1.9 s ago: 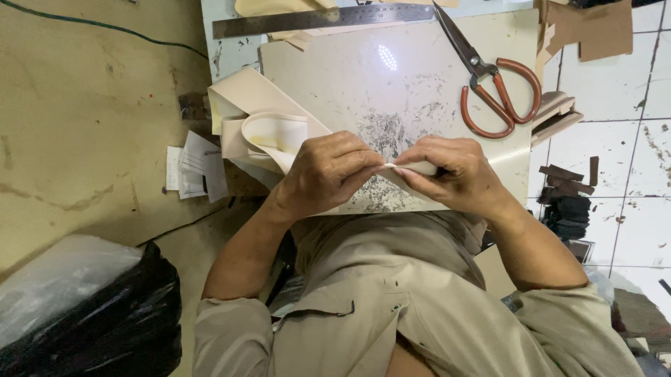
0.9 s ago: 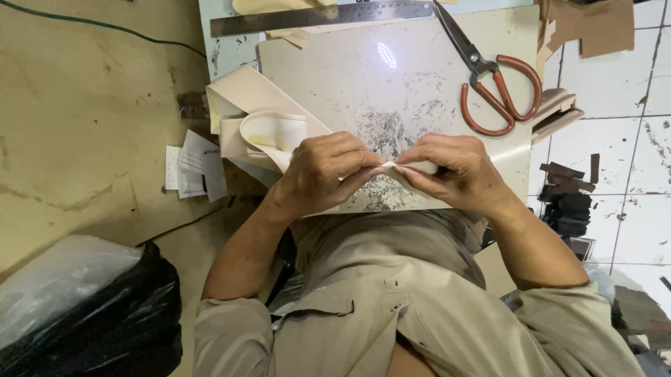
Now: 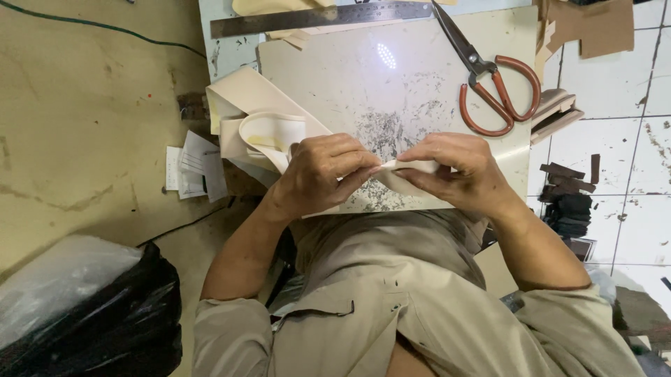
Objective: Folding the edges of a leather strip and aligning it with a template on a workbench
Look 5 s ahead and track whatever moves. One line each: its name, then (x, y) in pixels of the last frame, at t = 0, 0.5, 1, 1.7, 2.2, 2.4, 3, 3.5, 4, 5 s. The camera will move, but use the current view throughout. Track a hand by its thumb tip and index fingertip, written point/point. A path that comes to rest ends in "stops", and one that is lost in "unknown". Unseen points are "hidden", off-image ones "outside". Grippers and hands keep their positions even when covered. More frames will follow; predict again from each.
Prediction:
right hand: (397, 170)/(393, 159) (401, 168)/(396, 164) (399, 169)/(395, 167) (401, 167)/(394, 161) (400, 172)/(394, 169) (402, 168)/(396, 158) (403, 170)/(398, 164) (406, 169)/(403, 157) (400, 171)/(395, 165) (407, 170)/(407, 154)

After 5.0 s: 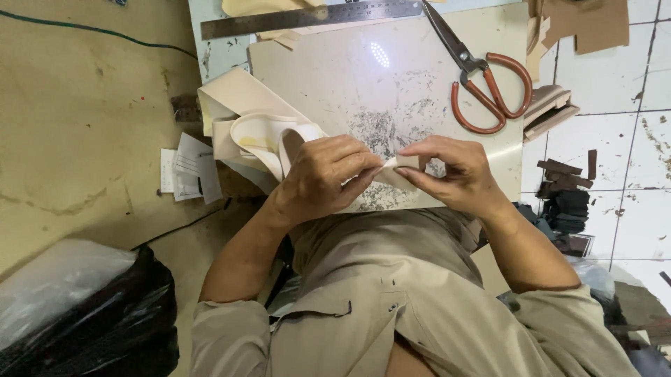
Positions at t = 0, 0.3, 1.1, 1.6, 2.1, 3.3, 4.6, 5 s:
right hand: (399, 169)/(399, 153) (397, 169)/(395, 159) (393, 174)/(391, 167) (392, 174)/(392, 169) (401, 173)/(400, 164) (401, 175)/(402, 169) (397, 180)/(401, 163) (395, 172)/(395, 167)

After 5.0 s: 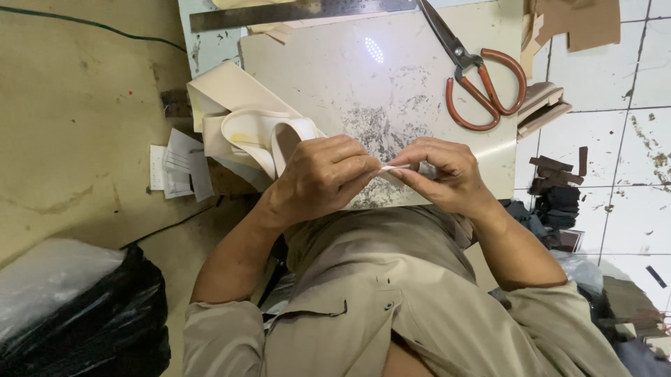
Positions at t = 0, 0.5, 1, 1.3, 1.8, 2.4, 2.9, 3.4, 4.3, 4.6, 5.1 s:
long beige leather strip: (266, 129) (266, 129) (266, 129) (265, 129) (265, 131) (263, 134) (265, 137) (262, 139) (267, 145) (259, 155) (364, 147)
left hand: (377, 167)/(376, 171) (378, 167)/(377, 169) (376, 168)/(376, 169) (377, 165)/(376, 167) (373, 159)/(370, 159) (387, 152)/(381, 156) (373, 147)/(372, 152) (364, 138)/(357, 143) (405, 146)/(395, 147) (411, 163)/(405, 163) (320, 162)/(308, 161)
right hand: (390, 169)/(390, 164) (390, 169)/(389, 167) (389, 168)/(388, 166) (386, 166)/(383, 165) (393, 157)/(390, 160) (400, 142)/(396, 145) (402, 139)/(398, 140) (414, 121)/(410, 128) (399, 164)/(410, 87) (416, 165)/(412, 145) (645, 92)/(647, 94)

